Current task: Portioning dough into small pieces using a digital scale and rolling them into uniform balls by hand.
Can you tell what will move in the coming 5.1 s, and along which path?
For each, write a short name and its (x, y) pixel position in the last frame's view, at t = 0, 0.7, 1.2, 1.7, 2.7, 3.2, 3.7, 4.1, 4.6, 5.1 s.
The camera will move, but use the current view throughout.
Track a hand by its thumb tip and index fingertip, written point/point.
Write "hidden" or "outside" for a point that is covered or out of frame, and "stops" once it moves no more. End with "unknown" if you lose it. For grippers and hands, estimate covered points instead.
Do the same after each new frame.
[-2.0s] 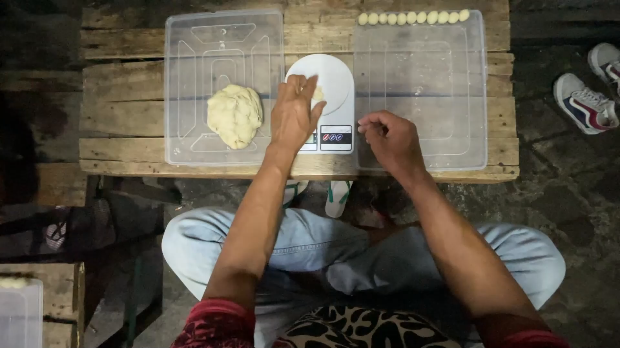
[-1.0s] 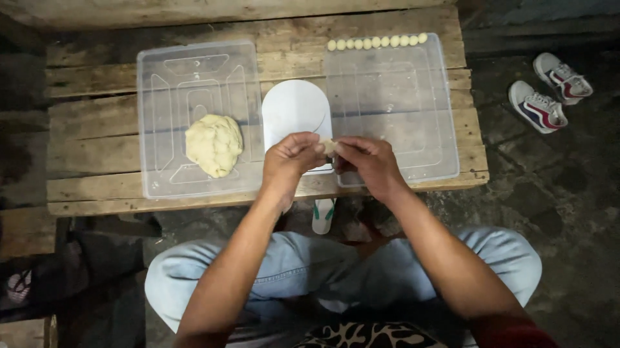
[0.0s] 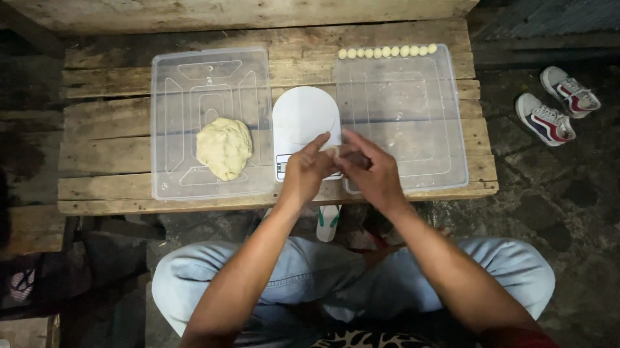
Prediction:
left hand: (330, 153)/(327, 137) (318, 149)/(353, 142) (298, 167)/(322, 124) (319, 164)/(346, 173) (315, 149)/(345, 136) (337, 159)/(341, 139) (362, 155)/(323, 146) (331, 163)/(350, 157) (350, 147)/(370, 155) (350, 155)/(356, 143)
right hand: (341, 163)/(338, 145) (329, 179)/(328, 141) (328, 214)/(326, 175) (324, 187)/(318, 152) (321, 173)/(314, 141) (338, 168)/(335, 129) (322, 184)/(314, 142) (307, 197)/(297, 157) (345, 162)/(344, 118) (401, 159)/(394, 136)

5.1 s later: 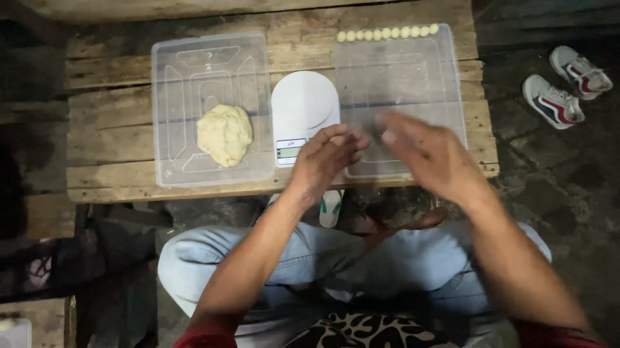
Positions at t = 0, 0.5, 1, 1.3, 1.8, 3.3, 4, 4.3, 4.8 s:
small dough ball: hidden (392, 64) (442, 22) (439, 25) (433, 31) stops
left hand: (339, 139)/(346, 127) (392, 76)/(396, 56) (437, 31)/(447, 14) (432, 32)/(439, 14) (431, 32)/(443, 13) (372, 253)/(351, 242) (174, 149)/(170, 134) (210, 146)/(212, 128) (213, 138)/(215, 134)
right hand: (387, 139)/(381, 117) (365, 194)/(363, 174) (366, 185)/(368, 162) (373, 183)/(373, 164) (372, 178)/(372, 157) (400, 169)/(404, 149) (366, 168)/(363, 146) (362, 172)/(360, 147) (355, 174)/(351, 151)

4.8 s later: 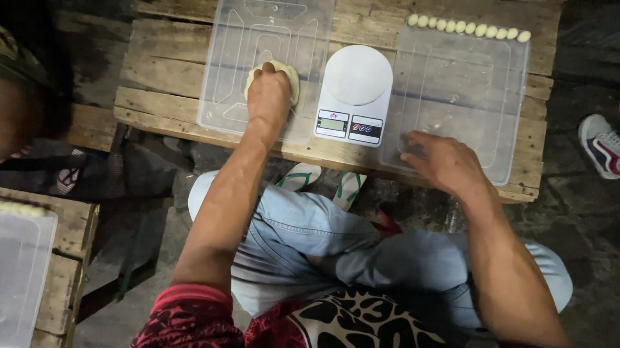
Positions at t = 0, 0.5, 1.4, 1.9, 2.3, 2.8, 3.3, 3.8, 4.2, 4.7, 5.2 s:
small dough ball: hidden hidden hidden (350, 94) (407, 128) (403, 130) (402, 128) (407, 127) (393, 125) (364, 85) (362, 87)
left hand: (277, 90)/(280, 86) (273, 92)/(272, 88) (267, 82)/(261, 78) (339, 101)/(344, 87) (377, 145)/(396, 122) (389, 138)/(394, 119) (391, 138)/(394, 112) (389, 126)/(391, 108) (395, 133)/(389, 123) (360, 91)/(359, 82) (277, 74)/(281, 61)
right hand: (409, 160)/(411, 138) (405, 162)/(410, 139) (407, 162)/(411, 140) (397, 149)/(407, 118) (400, 139)/(410, 118) (404, 134)/(405, 133) (407, 136)/(407, 134) (411, 134)/(409, 130) (398, 142)/(401, 131) (392, 146)/(392, 130) (396, 142)/(395, 126)

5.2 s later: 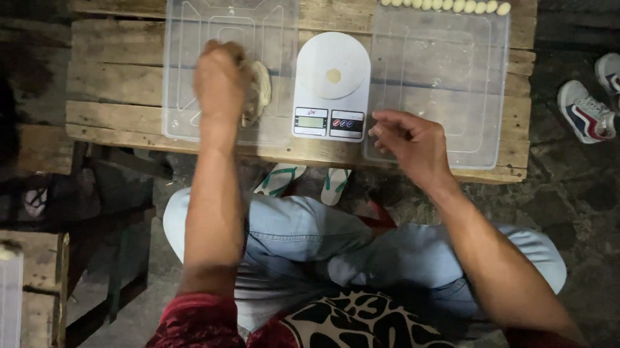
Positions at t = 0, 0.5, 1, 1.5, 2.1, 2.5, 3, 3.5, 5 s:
small dough ball: (333, 75) (333, 75) (333, 75) (333, 75) (337, 78) (392, 113) (391, 108) (400, 109) (391, 116)
left hand: (244, 70)/(246, 55) (244, 80)/(242, 77) (319, 74)/(316, 65) (334, 81)/(338, 60) (336, 85)/(334, 70) (385, 122)/(388, 104) (388, 117)/(385, 104) (393, 121)/(399, 118) (390, 120)/(388, 98)
right hand: (377, 133)/(374, 116) (376, 134)/(374, 117) (381, 132)/(378, 115) (383, 134)/(380, 116) (386, 125)/(384, 114) (393, 115)/(398, 103) (397, 117)/(399, 108) (404, 115)/(400, 113) (402, 119)/(400, 118)

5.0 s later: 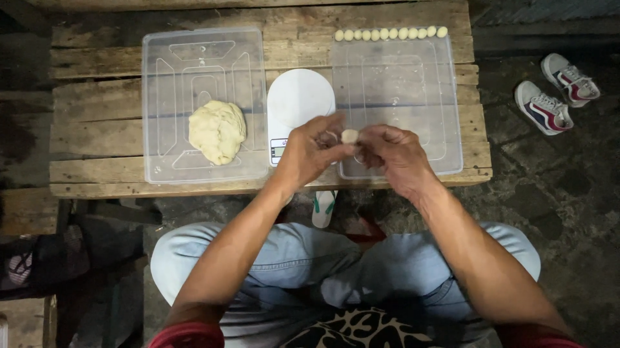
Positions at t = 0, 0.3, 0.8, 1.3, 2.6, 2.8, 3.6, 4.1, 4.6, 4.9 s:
left hand: (350, 141)/(345, 121) (324, 118)/(341, 124) (370, 152)/(367, 107) (326, 119)/(367, 111) (334, 116)/(366, 125) (299, 107)/(336, 92) (325, 132)/(359, 137) (314, 119)/(329, 92) (307, 114)/(336, 90) (321, 116)/(343, 103)
right hand: (363, 138)/(361, 136) (348, 125)/(344, 120) (377, 113)/(360, 111) (348, 129)/(335, 89) (334, 142)/(331, 97) (308, 178)/(293, 136) (325, 154)/(321, 111) (305, 173)/(298, 134) (322, 152)/(315, 113) (332, 138)/(330, 93)

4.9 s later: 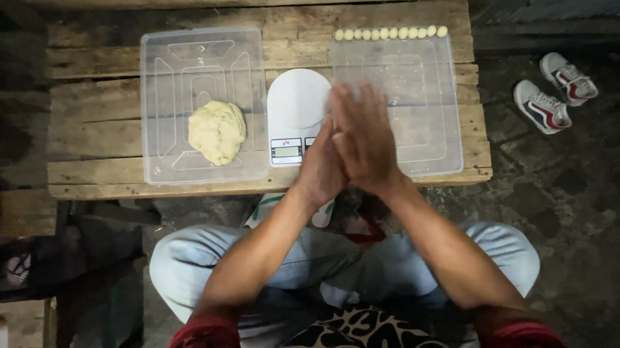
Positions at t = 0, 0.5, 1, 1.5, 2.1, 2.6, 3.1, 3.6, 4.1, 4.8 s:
small dough ball: hidden (328, 109) (336, 43) (337, 44) (332, 45) (330, 46) (329, 41) stops
left hand: (322, 115)/(344, 101) (344, 115)/(343, 99) (337, 48)/(344, 28) (338, 53)/(342, 34) (334, 50)/(333, 39) (334, 51)/(328, 32) (267, 50)/(265, 46) (195, 147)/(181, 124) (213, 125)/(213, 121) (206, 119)/(203, 114)
right hand: (334, 137)/(332, 92) (527, 91)/(495, 62) (568, 75)/(525, 58) (567, 71)/(519, 58) (564, 74)/(515, 61) (554, 76)/(507, 64) (510, 78)/(489, 68) (414, 108)/(411, 92) (389, 120)/(388, 103) (376, 128)/(376, 110)

